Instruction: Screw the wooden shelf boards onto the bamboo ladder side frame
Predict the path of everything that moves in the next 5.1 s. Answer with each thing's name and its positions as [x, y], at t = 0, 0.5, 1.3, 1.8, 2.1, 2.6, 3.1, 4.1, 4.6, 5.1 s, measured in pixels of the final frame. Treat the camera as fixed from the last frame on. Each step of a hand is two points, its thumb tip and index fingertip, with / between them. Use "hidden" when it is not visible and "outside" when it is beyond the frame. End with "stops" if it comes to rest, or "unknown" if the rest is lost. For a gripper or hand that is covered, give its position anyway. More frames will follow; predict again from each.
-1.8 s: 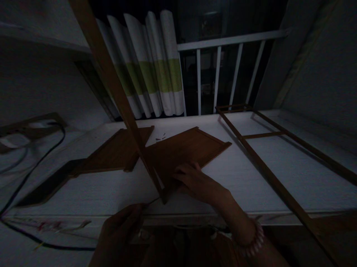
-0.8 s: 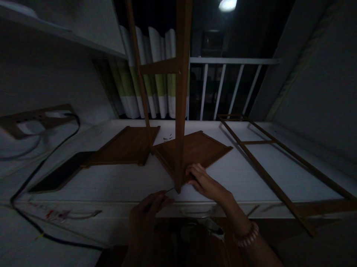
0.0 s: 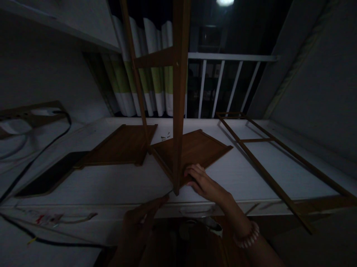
bamboo ladder side frame: [156, 59] [156, 59] [154, 62] [154, 63] [154, 63] [155, 66] [157, 68] [157, 66] [155, 66] [157, 70]
left hand: [157, 207]/[165, 201] [152, 215]/[165, 198] [154, 213]/[162, 200] [162, 196]/[157, 183] [159, 198]/[155, 193] [155, 205]/[162, 199] [155, 202]/[158, 201] [164, 199]/[161, 208] [163, 214]/[163, 200] [158, 209]/[165, 201]

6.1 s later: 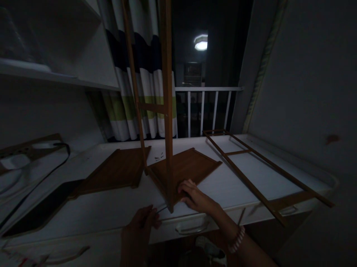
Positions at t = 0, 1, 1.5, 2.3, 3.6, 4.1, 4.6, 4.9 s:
left hand: [155, 211]/[153, 211] [154, 222]/[155, 222] [157, 218]/[153, 218] [156, 217]/[157, 225] [154, 220]/[156, 216] [157, 221]/[163, 217] [155, 224]/[160, 221] [155, 224]/[159, 212]

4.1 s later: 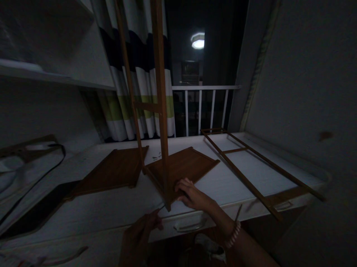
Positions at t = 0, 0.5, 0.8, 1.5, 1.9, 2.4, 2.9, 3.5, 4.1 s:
small screwdriver: [158, 211] [155, 213] [156, 211] [156, 213] [153, 213] stops
left hand: [154, 220]/[161, 216] [152, 223]/[157, 219] [152, 223]/[156, 211] [153, 215]/[156, 217] [149, 217]/[154, 214] [152, 224]/[158, 207] [145, 220]/[154, 211] [147, 217]/[152, 217] [150, 207]/[150, 200]

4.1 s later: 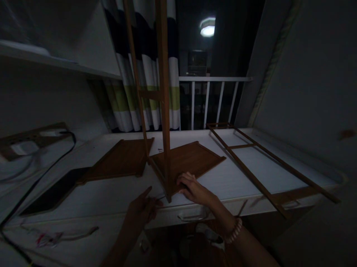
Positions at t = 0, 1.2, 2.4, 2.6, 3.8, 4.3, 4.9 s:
bamboo ladder side frame: [150, 95] [146, 94] [146, 98] [146, 99] [145, 99] [147, 98] [164, 93]
wooden shelf board: [186, 161] [187, 162] [191, 162] [191, 162] [190, 163] [191, 162] [193, 158]
left hand: [157, 196]/[156, 189] [165, 198]/[167, 206] [166, 197]/[166, 203] [164, 197]/[165, 201] [160, 200]/[163, 195] [153, 208]/[171, 200] [174, 196]/[182, 189]
right hand: [179, 192]/[177, 187] [180, 192]/[177, 188] [180, 192]/[176, 186] [180, 192]/[177, 187] [180, 193]/[177, 187] [182, 192]/[174, 186] [191, 191]/[186, 185]

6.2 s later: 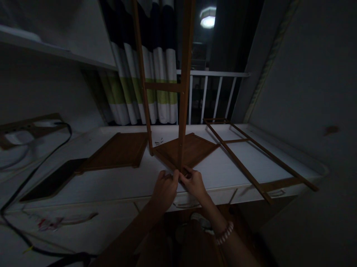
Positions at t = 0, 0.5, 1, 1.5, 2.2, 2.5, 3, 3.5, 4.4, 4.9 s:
left hand: [174, 180]/[178, 179] [174, 180]/[178, 179] [176, 180]/[178, 178] [177, 179]/[176, 175] [172, 186]/[174, 193] [168, 190]/[172, 192] [170, 184]/[172, 187] [170, 186]/[173, 185] [173, 187]/[175, 187] [172, 189]/[171, 198]

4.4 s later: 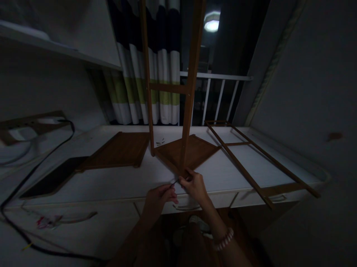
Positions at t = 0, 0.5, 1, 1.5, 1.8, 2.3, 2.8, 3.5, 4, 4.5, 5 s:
bamboo ladder side frame: [168, 88] [168, 88] [169, 89] [171, 90] [173, 89] [175, 90] stops
wooden shelf board: [187, 152] [187, 153] [185, 154] [183, 152] [185, 149] [186, 145] stops
small screwdriver: [172, 185] [170, 186] [171, 186] [174, 182] [177, 176] [178, 170] [177, 171] [176, 169] [175, 169] [176, 169] [179, 170]
left hand: [174, 188]/[176, 188] [173, 190]/[172, 199] [174, 190]/[170, 200] [174, 186]/[174, 196] [176, 179]/[175, 188] [178, 173]/[174, 181] [178, 173]/[173, 182] [177, 172]/[179, 169] [176, 170]/[176, 165] [177, 171]/[176, 176] [179, 175]/[187, 170]
right hand: [179, 178]/[183, 168] [183, 173]/[182, 170] [186, 169]/[180, 170] [188, 167]/[185, 165] [190, 164]/[196, 156] [188, 159]/[184, 158] [189, 160]/[185, 161] [189, 159]/[185, 158] stops

